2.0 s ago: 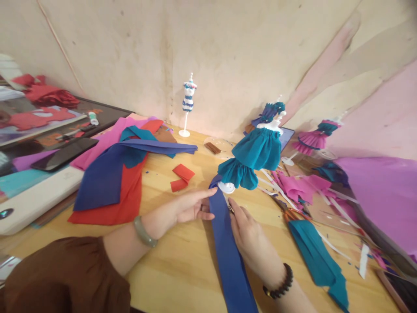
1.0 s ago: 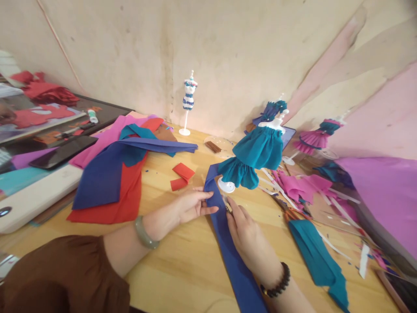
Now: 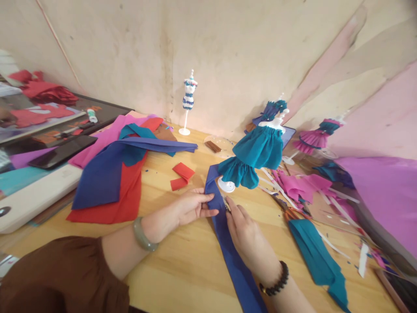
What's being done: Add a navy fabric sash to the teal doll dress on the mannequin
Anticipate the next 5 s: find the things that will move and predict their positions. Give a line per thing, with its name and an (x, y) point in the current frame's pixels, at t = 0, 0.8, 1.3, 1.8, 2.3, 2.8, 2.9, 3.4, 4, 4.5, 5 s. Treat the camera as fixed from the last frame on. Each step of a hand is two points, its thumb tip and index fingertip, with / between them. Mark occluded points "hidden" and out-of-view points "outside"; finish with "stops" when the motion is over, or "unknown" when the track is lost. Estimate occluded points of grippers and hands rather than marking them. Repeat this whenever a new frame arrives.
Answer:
long navy fabric strip: (224, 237) (224, 238) (225, 240) (224, 238) (223, 235) (223, 237) (223, 237) (221, 231) (222, 231) (218, 233) (220, 227)
small black thread snips: (227, 206) (227, 206) (228, 206) (226, 205) (225, 202) (225, 203) (225, 203) (231, 204) (259, 216) stops
left hand: (215, 196)/(215, 192) (216, 198)/(217, 195) (218, 201)/(221, 199) (218, 202)/(221, 198) (217, 201)/(219, 198) (217, 202)/(221, 199) (217, 202)/(221, 199) (204, 188)/(203, 185) (207, 190)/(211, 188) (200, 181)/(207, 181) (195, 168)/(192, 173)
right hand: (229, 214)/(223, 198) (230, 214)/(222, 196) (230, 213)/(223, 196) (230, 212)/(221, 196) (229, 211)/(221, 193) (230, 211)/(220, 195) (230, 211)/(220, 195) (236, 210)/(229, 195) (226, 210)/(225, 201) (214, 232)/(217, 240) (223, 234)/(218, 235)

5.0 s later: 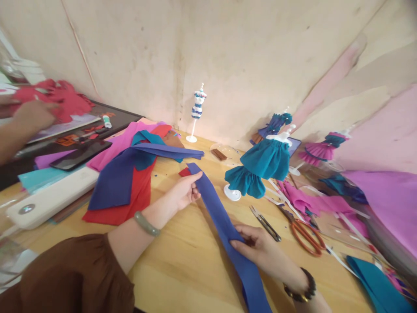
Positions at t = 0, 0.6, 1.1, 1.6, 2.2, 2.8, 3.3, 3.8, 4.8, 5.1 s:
long navy fabric strip: (228, 235) (227, 239) (230, 241) (233, 243) (234, 245) stops
small black thread snips: (267, 225) (263, 220) (253, 216) (243, 216) (244, 220) (242, 220) (240, 218) (239, 218) (237, 216) (236, 215)
left hand: (203, 175)/(201, 179) (212, 187)/(212, 189) (214, 192)/(213, 190) (217, 195)/(218, 194) (218, 199)/(221, 194) (220, 202)/(222, 197) (226, 207)/(225, 203) (226, 201)/(226, 200) (225, 203)/(224, 199) (224, 204)/(225, 198)
right hand: (230, 242)/(226, 243) (250, 215)/(247, 214) (251, 216)/(244, 214) (240, 219)/(233, 206) (239, 223)/(236, 205) (238, 223)/(232, 208) (238, 222)/(232, 203) stops

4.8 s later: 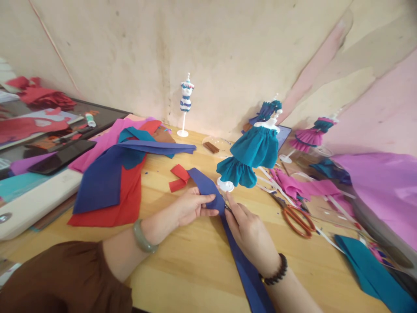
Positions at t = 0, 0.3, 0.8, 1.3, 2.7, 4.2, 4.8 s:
long navy fabric strip: (229, 235) (229, 235) (229, 234) (230, 234) (230, 235) (229, 233) (224, 227)
left hand: (216, 196)/(216, 192) (216, 196)/(216, 191) (217, 197)/(217, 192) (219, 198)/(218, 193) (225, 205)/(224, 201) (225, 211)/(224, 201) (213, 187)/(210, 186)
right hand: (228, 212)/(222, 193) (228, 211)/(222, 194) (228, 211)/(222, 193) (228, 211)/(222, 193) (230, 211)/(221, 190) (231, 214)/(216, 203) (227, 215)/(215, 212)

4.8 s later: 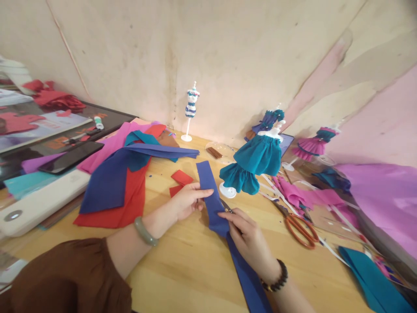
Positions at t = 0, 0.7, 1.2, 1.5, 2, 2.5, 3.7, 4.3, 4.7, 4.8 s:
left hand: (217, 192)/(213, 191) (217, 194)/(216, 195) (218, 195)/(214, 191) (216, 195)/(210, 191) (219, 202)/(215, 193) (220, 202)/(215, 193) (225, 208)/(222, 200) stops
right hand: (230, 221)/(217, 217) (231, 221)/(223, 203) (232, 219)/(225, 202) (232, 218)/(226, 200) stops

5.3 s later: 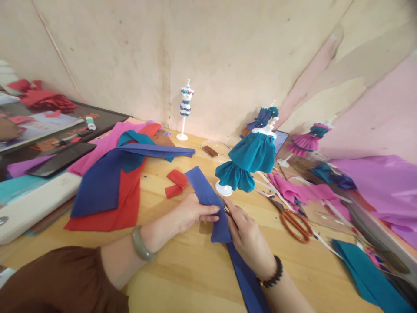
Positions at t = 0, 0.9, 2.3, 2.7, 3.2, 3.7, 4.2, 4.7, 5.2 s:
long navy fabric strip: (226, 238) (227, 241) (226, 245) (226, 245) (226, 247) (226, 249) (227, 250) stops
left hand: (221, 209)/(219, 202) (223, 213)/(223, 205) (218, 201)/(217, 200) (218, 202)/(218, 201) (222, 205)/(219, 204) (224, 207)/(221, 207) (225, 208)/(222, 209) (224, 209)/(222, 208) (227, 212)/(223, 212)

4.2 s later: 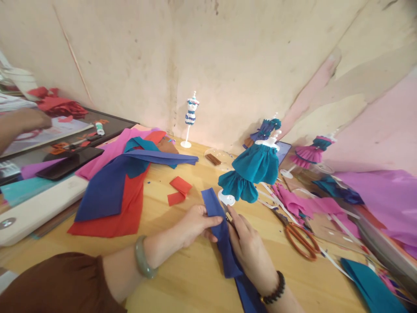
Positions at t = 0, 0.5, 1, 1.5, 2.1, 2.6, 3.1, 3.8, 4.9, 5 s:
long navy fabric strip: (231, 263) (231, 265) (231, 267) (225, 261) (222, 255) (222, 257) (224, 262) (226, 265) (231, 268) (233, 268)
left hand: (229, 219)/(225, 219) (227, 219)/(226, 218) (230, 223)/(226, 222) (224, 211)/(222, 209) (212, 197)/(214, 201) (212, 198)/(216, 201) (217, 206)/(222, 206) (221, 209)/(224, 213) (223, 212)/(225, 216) (222, 212)/(225, 216)

